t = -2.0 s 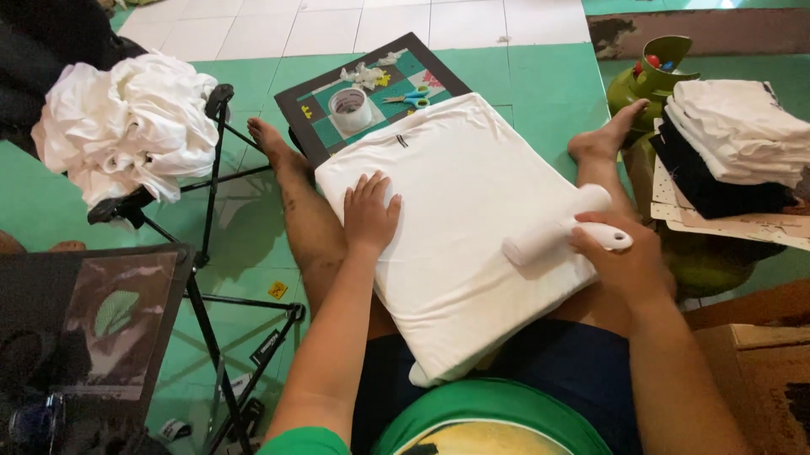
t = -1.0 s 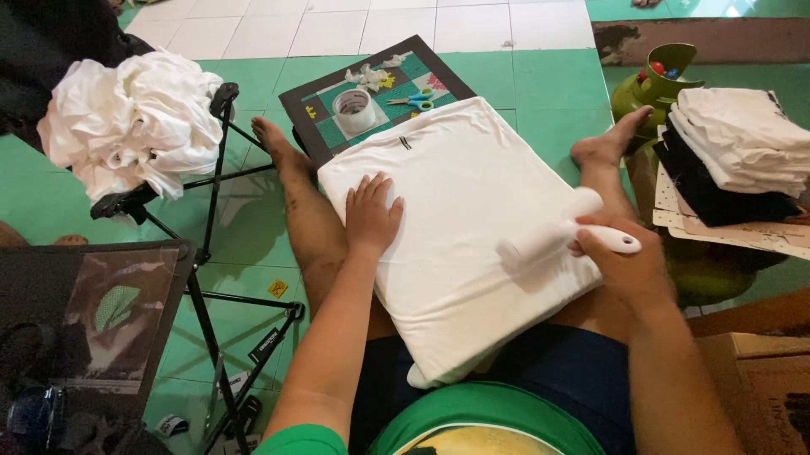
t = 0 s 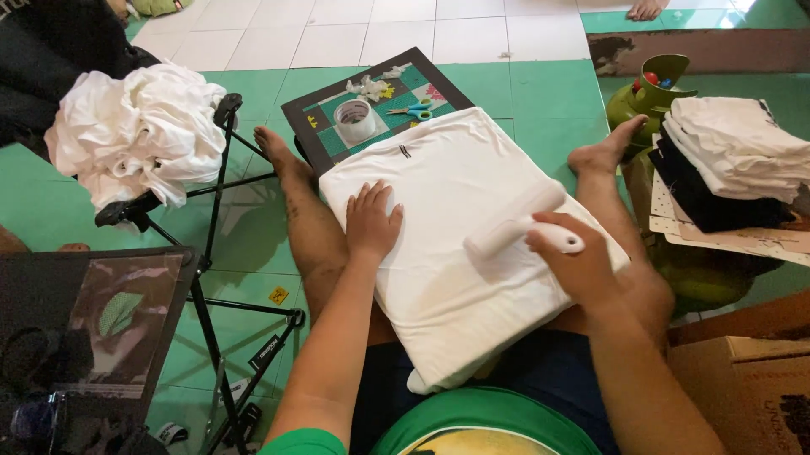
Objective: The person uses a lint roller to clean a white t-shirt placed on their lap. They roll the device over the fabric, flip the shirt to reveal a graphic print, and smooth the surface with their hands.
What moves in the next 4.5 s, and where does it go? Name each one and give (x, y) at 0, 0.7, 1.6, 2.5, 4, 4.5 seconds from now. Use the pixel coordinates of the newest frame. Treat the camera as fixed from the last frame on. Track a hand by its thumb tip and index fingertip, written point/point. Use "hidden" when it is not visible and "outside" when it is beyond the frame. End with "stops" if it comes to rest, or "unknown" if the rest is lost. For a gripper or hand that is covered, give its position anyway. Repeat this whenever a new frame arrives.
white lint roller: (516, 222) (508, 283) (486, 295) (492, 254) (556, 221) (608, 257)
right hand: (527, 240)/(534, 215) (521, 271)/(518, 266) (498, 269)/(502, 265) (511, 256)/(510, 242) (593, 219)/(585, 215) (642, 233)/(638, 236)

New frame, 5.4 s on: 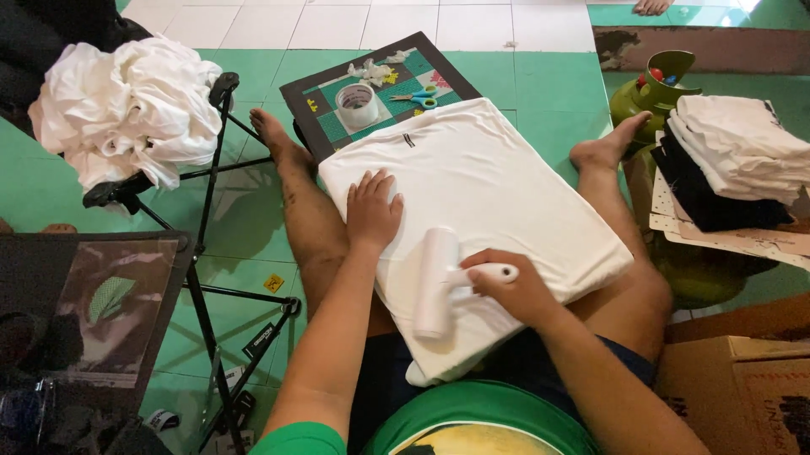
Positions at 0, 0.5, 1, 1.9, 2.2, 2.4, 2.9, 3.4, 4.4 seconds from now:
white lint roller: (439, 282) (568, 258) (465, 278) (571, 224) (570, 223) (561, 216) (401, 65) (355, 64) (428, 25)
left hand: (399, 196)/(392, 179) (398, 196)/(392, 179) (400, 196)/(392, 180) (398, 196)/(391, 178) (398, 196)/(391, 178) (398, 196)/(391, 178) (402, 196)/(393, 177) (400, 198)/(390, 176) (376, 231)/(346, 211)
right hand: (469, 273)/(463, 263) (605, 243)/(604, 240) (508, 244)/(497, 235) (604, 190)/(614, 204) (598, 191)/(607, 203) (586, 178)/(590, 191) (430, 94)/(435, 94) (378, 84)/(386, 78) (549, 160)/(609, 107)

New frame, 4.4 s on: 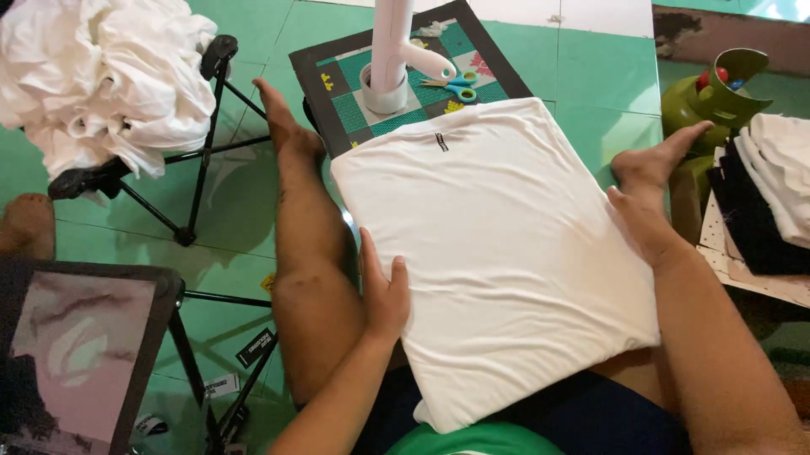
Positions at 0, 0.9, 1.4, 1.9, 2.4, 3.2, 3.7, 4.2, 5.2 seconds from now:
white t-shirt with graphic print: (491, 253) (494, 230) (494, 220) (489, 231) (488, 222) (491, 168) (489, 206) (500, 225) (494, 257)
black-framed board with green checkered mat: (411, 86) (476, 63) (475, 71) stops
left hand: (394, 256)/(360, 226) (393, 194)/(381, 157) (390, 156)/(364, 122) (390, 98)/(387, 96) (375, 62)/(368, 64) outside (354, 113)/(352, 108) (344, 191)/(341, 182) (344, 319)/(348, 320)
right hand: (604, 184)/(696, 134) (609, 225)/(600, 232) (625, 176)/(632, 143) (584, 107)/(589, 106) (627, 68)/(628, 75) outside/(669, 2) (627, 125)/(627, 125) (678, 209)/(679, 205) (652, 345)/(641, 335)

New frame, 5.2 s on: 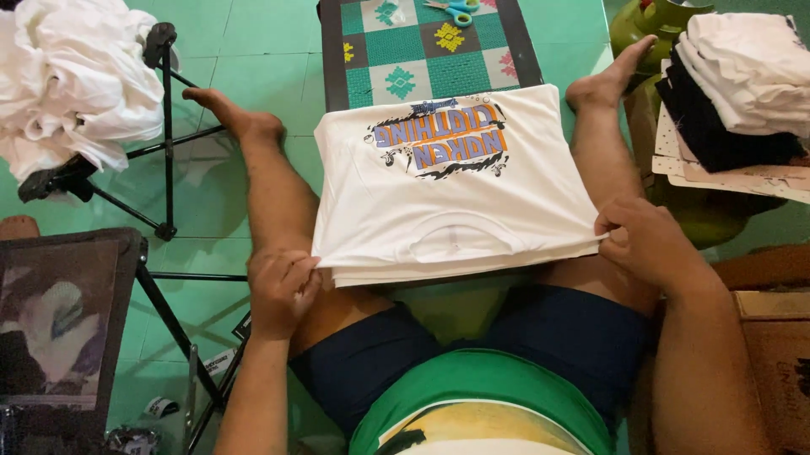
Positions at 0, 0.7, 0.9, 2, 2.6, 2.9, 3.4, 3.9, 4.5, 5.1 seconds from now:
white t-shirt with graphic print: (453, 190) (454, 188) (454, 188) (447, 182) (450, 179) (449, 174) (444, 169) stops
left hand: (313, 264)/(317, 263) (294, 270)/(307, 265) (305, 189)/(312, 184) (295, 117)/(300, 119) (336, 103)/(323, 87) (434, 128)/(426, 104) (385, 139)/(363, 118) (375, 141)/(348, 119) stops
right hand: (611, 244)/(600, 237) (608, 225)/(602, 230) (573, 149)/(598, 142) (569, 82)/(645, 34) (529, 92)/(537, 69) (436, 137)/(440, 114) (475, 125)/(497, 98) (487, 121)/(520, 99) stops

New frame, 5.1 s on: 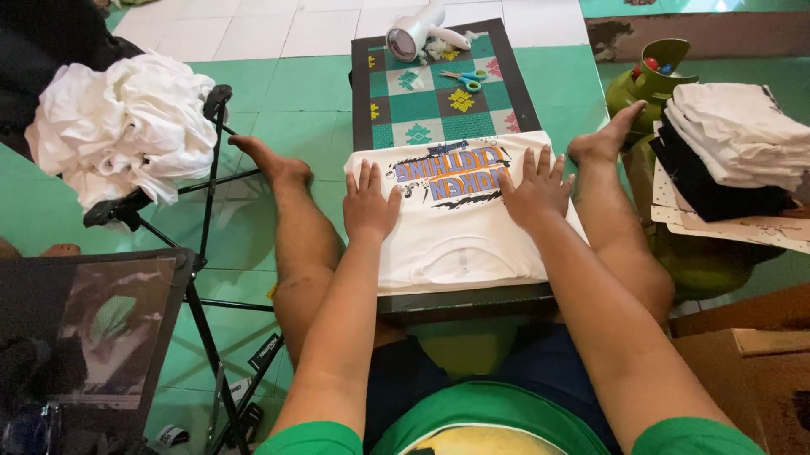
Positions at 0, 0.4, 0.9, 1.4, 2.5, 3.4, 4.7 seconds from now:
right hand: (501, 172)/(531, 155) (501, 171)/(531, 156) (501, 172)/(531, 156) (501, 172)/(531, 156) (501, 172)/(531, 156) (421, 208)/(426, 180) (483, 191)/(495, 166)

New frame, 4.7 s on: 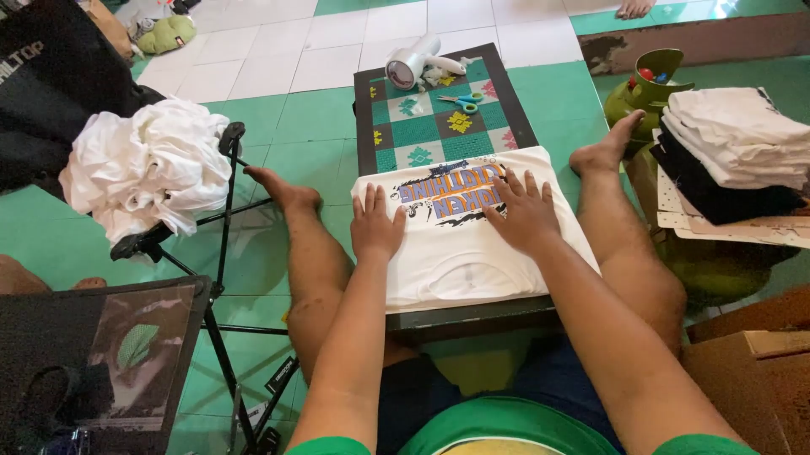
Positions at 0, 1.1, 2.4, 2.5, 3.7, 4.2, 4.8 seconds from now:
right hand: (484, 204)/(495, 180) (484, 206)/(495, 181) (485, 204)/(496, 179) (485, 204)/(496, 180) (484, 205)/(496, 180) (447, 211)/(453, 179) (474, 196)/(481, 173)

